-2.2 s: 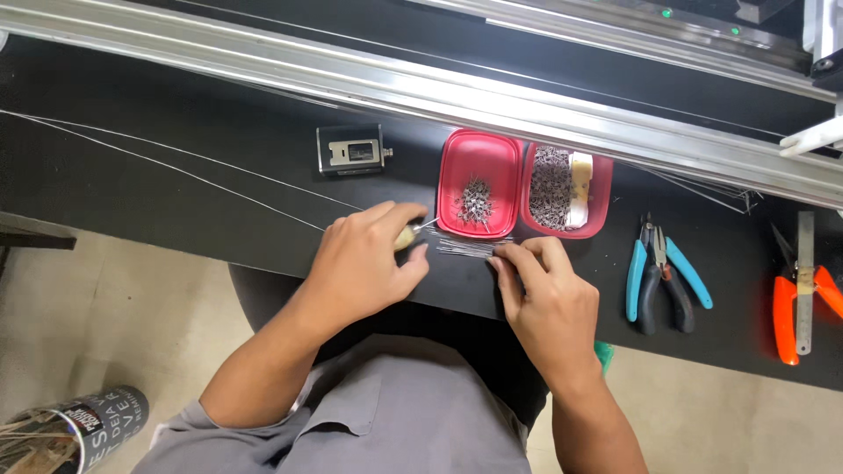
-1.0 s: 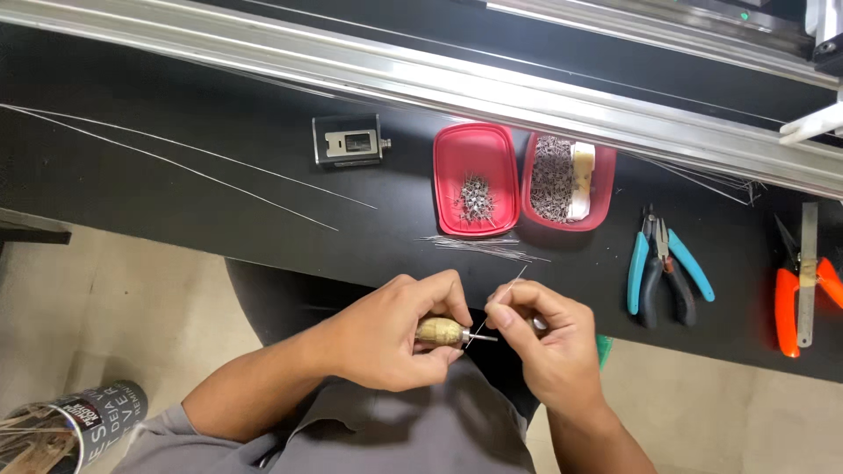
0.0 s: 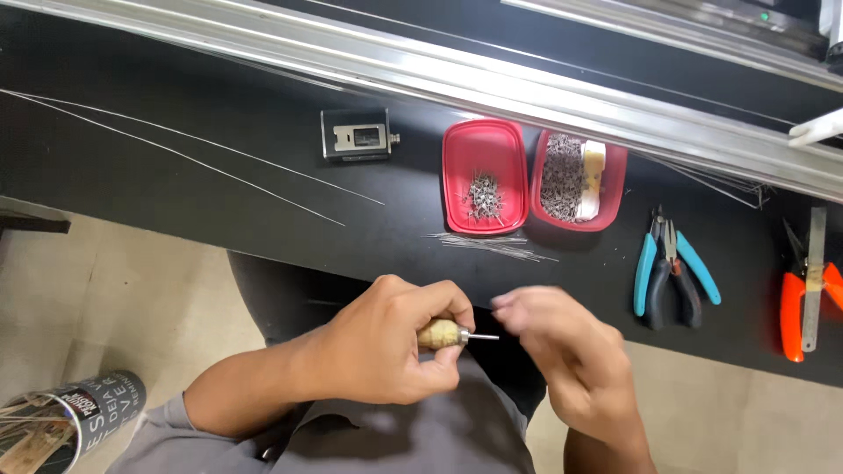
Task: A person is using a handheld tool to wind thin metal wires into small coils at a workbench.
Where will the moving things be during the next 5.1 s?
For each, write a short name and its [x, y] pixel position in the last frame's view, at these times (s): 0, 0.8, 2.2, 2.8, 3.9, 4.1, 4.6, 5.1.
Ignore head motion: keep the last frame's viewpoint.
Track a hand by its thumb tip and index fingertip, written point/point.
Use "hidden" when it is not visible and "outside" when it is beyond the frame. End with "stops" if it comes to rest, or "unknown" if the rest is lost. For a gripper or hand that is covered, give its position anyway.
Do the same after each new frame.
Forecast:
wooden-handled mandrel tool with metal pin: [444, 333] [456, 344] [460, 321] [428, 268] [440, 303] [451, 318] [464, 338] [440, 316]
wooden-handled winding tool with metal socket: [519, 330] [500, 342] [526, 316] hidden hidden [550, 313] [529, 305] [521, 324]
short thin metal wire: [487, 329] [479, 377] [476, 321] hidden hidden hidden hidden hidden
short thin metal wire: hidden hidden hidden hidden [568, 283] [504, 294] [491, 296] [466, 329]
left hand: [443, 356]/[459, 331] [451, 352]/[460, 350] [458, 332]/[483, 289] [430, 267]/[443, 236] [452, 321]/[448, 299] [457, 341]/[458, 313] [462, 351]/[489, 322] [447, 334]/[455, 320]
right hand: [532, 332]/[511, 322] [513, 327]/[495, 335] [522, 328]/[521, 310] [542, 282]/[548, 284] [563, 285]/[557, 289] [505, 293]/[504, 301] [488, 292]/[490, 310] [518, 336]/[521, 326]

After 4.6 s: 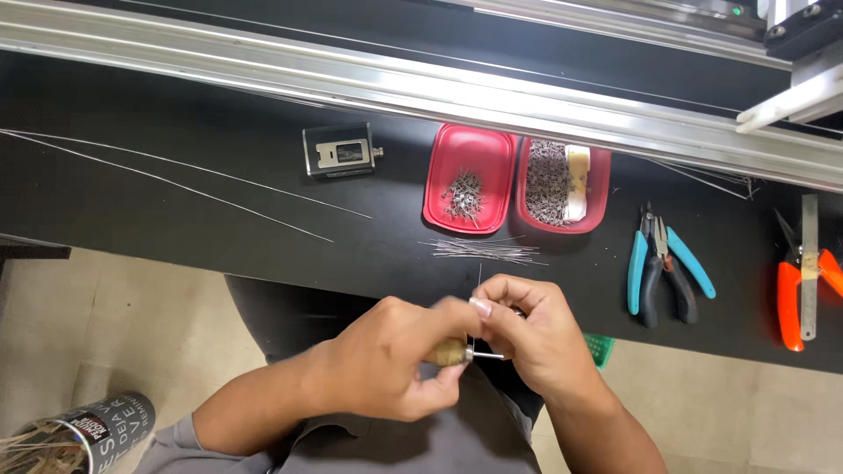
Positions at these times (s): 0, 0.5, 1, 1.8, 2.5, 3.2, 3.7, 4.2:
wooden-handled mandrel tool with metal pin: [449, 352] [425, 330] [439, 343] [447, 343] [449, 344] [428, 253] [425, 322] [445, 360]
wooden-handled winding tool with metal socket: [516, 312] [505, 335] [489, 343] [492, 342] [499, 339] hidden hidden [544, 330]
short thin metal wire: [478, 305] [452, 342] [467, 382] [470, 336] [474, 346] hidden hidden hidden
left hand: [448, 365]/[473, 335] [434, 347]/[440, 333] [444, 362]/[458, 348] [448, 360]/[457, 322] [450, 350]/[450, 337] [436, 260]/[473, 230] [434, 333]/[433, 316] [455, 385]/[454, 354]
right hand: [475, 302]/[478, 319] [503, 348]/[505, 337] [493, 342]/[484, 320] [485, 346]/[484, 333] [515, 335]/[507, 354] [492, 273]/[494, 250] [513, 260]/[511, 256] [501, 313]/[503, 324]

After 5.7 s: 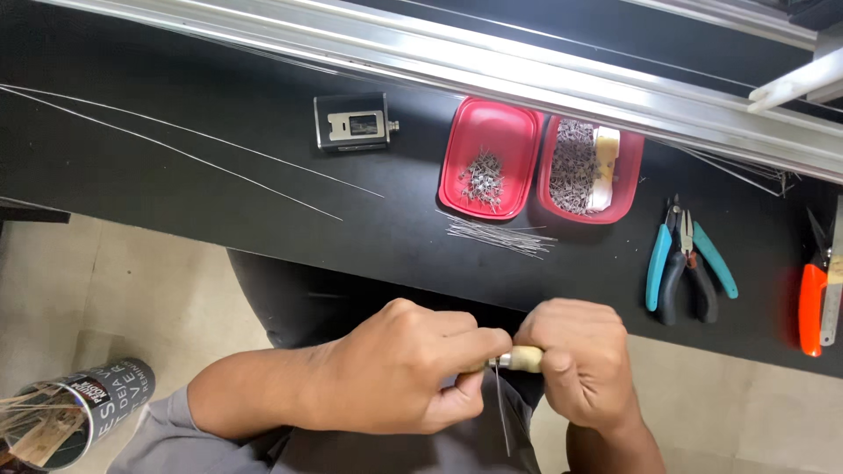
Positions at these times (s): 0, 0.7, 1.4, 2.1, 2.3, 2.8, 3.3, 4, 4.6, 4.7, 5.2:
wooden-handled mandrel tool with metal pin: [474, 361] [470, 356] [473, 348] [461, 358] [457, 358] [453, 352] [434, 212] [445, 330] [455, 346] [458, 354] [442, 334]
wooden-handled winding tool with metal socket: [524, 358] [523, 353] [547, 340] [578, 365] [574, 367] [567, 360] [568, 347] [569, 330] [535, 317] [531, 315] [515, 334]
short thin metal wire: [502, 403] [502, 358] [498, 343] [530, 348] [526, 348] [521, 343] hidden hidden hidden hidden hidden
short thin metal wire: hidden hidden hidden hidden hidden hidden hidden [509, 326] [490, 307] [487, 307] [469, 341]
left hand: [468, 367]/[487, 364] [465, 366]/[471, 361] [470, 360]/[488, 336] [496, 374]/[527, 341] [497, 375]/[521, 337] [490, 370]/[513, 334] [439, 219]/[479, 146] [451, 350]/[460, 325] [456, 364]/[467, 334] [455, 361]/[481, 348] [449, 354]/[463, 331]
right hand: [556, 354]/[523, 367] [515, 376]/[529, 324] [548, 351]/[534, 338] [525, 370]/[526, 350] [522, 365]/[520, 354] [516, 362]/[520, 346] [508, 251]/[521, 225] [525, 311]/[520, 318] [490, 300]/[491, 315] [485, 299]/[488, 319] [514, 349]/[522, 334]

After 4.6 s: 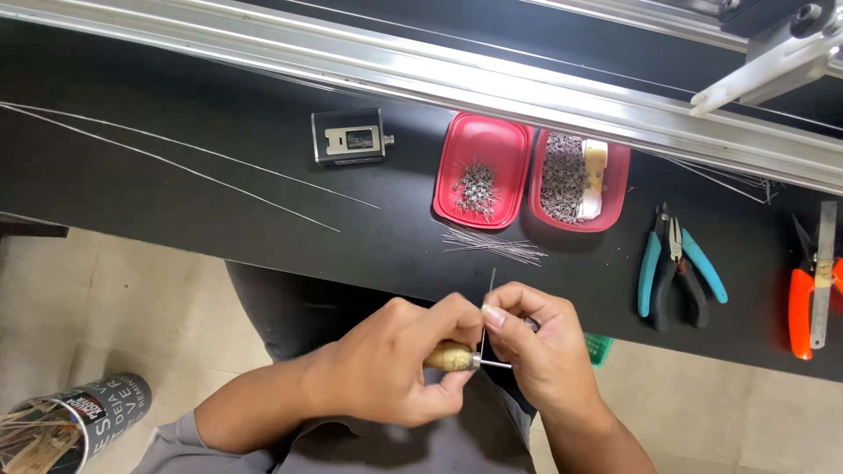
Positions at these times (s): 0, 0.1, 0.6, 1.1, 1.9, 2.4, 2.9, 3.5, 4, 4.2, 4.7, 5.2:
wooden-handled mandrel tool with metal pin: [453, 357] [455, 364] [440, 345] [443, 343] [465, 351] [459, 355] [467, 351] [437, 232] [438, 311] [449, 329] [461, 344] [435, 338]
wooden-handled winding tool with metal socket: [531, 325] [527, 323] [512, 343] [517, 346] [508, 347] [507, 356] [508, 349] [546, 331] [578, 317] [541, 326] [528, 318] [524, 348]
short thin metal wire: [486, 316] [483, 315] [467, 351] [474, 354] [490, 374] [485, 366] [486, 354] hidden hidden hidden hidden hidden
short thin metal wire: hidden hidden hidden hidden hidden hidden hidden hidden [572, 284] [512, 296] [492, 296] [465, 347]
left hand: [454, 374]/[464, 344] [453, 372]/[479, 359] [447, 365]/[460, 341] [452, 364]/[466, 348] [463, 364]/[478, 353] [461, 371]/[480, 329] [459, 349]/[454, 348] [447, 245]/[480, 211] [449, 329]/[451, 307] [455, 352]/[456, 324] [462, 358]/[486, 319] [442, 356]/[455, 338]
right hand: [486, 309]/[488, 323] [481, 308]/[484, 328] [511, 358]/[518, 344] [520, 354]/[517, 348] [531, 340]/[506, 352] [521, 347]/[519, 367] [529, 327]/[529, 365] [510, 262]/[515, 242] [550, 282]/[544, 296] [495, 312]/[497, 323] [484, 310]/[494, 327] [522, 353]/[525, 356]

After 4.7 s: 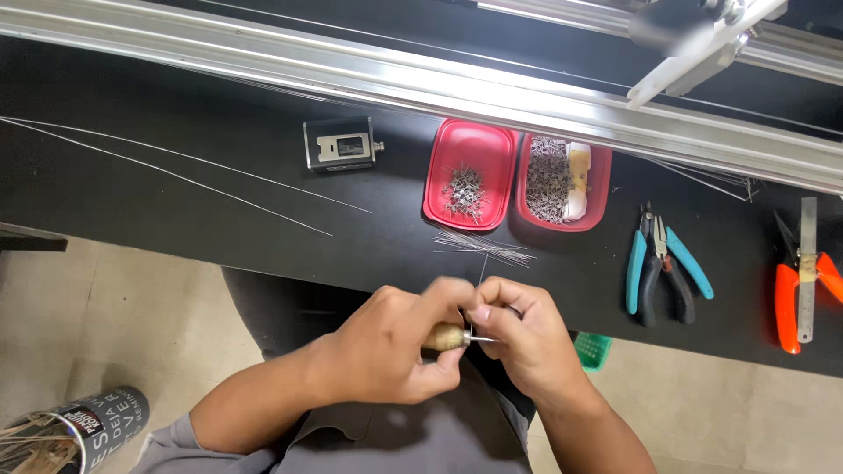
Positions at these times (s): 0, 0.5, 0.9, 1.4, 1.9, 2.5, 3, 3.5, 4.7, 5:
wooden-handled mandrel tool with metal pin: [445, 337] [420, 331] [430, 343] [440, 342] [438, 344] [447, 348] [450, 347] [454, 340] [413, 227] [427, 301]
wooden-handled winding tool with metal socket: [512, 313] [504, 338] [485, 343] [487, 337] [489, 341] [493, 340] [498, 339] [500, 326] [565, 303] [555, 318]
short thin metal wire: [478, 292] [449, 340] [458, 357] [460, 340] [464, 342] [466, 348] [477, 356] [470, 334] hidden hidden
short thin metal wire: hidden hidden hidden hidden hidden hidden hidden hidden [529, 265] [530, 298]
left hand: [447, 351]/[468, 312] [427, 349]/[439, 331] [440, 361]/[450, 348] [441, 353]/[462, 337] [439, 362]/[467, 335] [437, 358]/[457, 350] [443, 362]/[461, 347] [449, 345]/[460, 329] [416, 239]/[438, 203] [433, 319]/[441, 293]
right hand: [470, 307]/[481, 322] [502, 343]/[505, 346] [492, 343]/[482, 326] [480, 346]/[482, 328] [483, 345]/[485, 326] [511, 339]/[500, 352] [493, 346]/[497, 330] [500, 323]/[502, 340] [540, 267]/[533, 269] [510, 305]/[509, 312]

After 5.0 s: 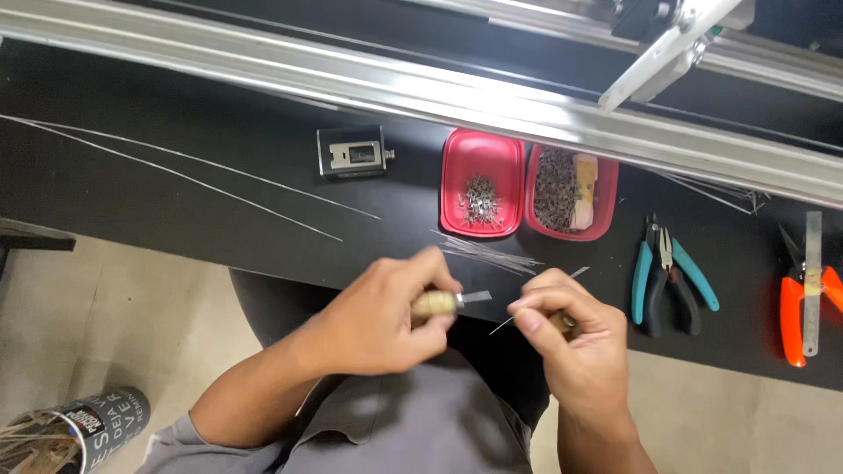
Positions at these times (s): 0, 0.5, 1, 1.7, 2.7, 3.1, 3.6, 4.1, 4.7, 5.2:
wooden-handled mandrel tool with metal pin: [436, 304] [446, 342] [461, 373] [438, 342] [453, 352] [455, 353] [452, 345] [436, 299] [440, 310] [454, 336]
wooden-handled winding tool with metal socket: [562, 321] [529, 340] [520, 345] [504, 352] [502, 353] [502, 350] [503, 341] [569, 296] [548, 316] [530, 332]
short thin metal wire: [537, 302] [499, 309] [488, 330] [468, 350] [480, 335] [478, 372] [477, 341] hidden hidden hidden
short thin metal wire: hidden hidden hidden hidden hidden hidden hidden hidden [513, 264] [499, 299]
left hand: [441, 322]/[450, 297] [462, 367]/[454, 332] [461, 377]/[481, 368] [446, 362]/[460, 345] [456, 372]/[469, 328] [455, 368]/[483, 342] [455, 358]/[463, 346] [437, 311]/[457, 278] [448, 328]/[454, 301] [468, 355]/[462, 326]
right hand: [518, 308]/[516, 316] [483, 330]/[484, 342] [491, 303]/[496, 320] [521, 360]/[511, 355] [495, 359]/[493, 341] [514, 338]/[511, 363] [496, 349]/[503, 330] [556, 315]/[552, 298] [521, 265]/[518, 263] [484, 327]/[484, 334]

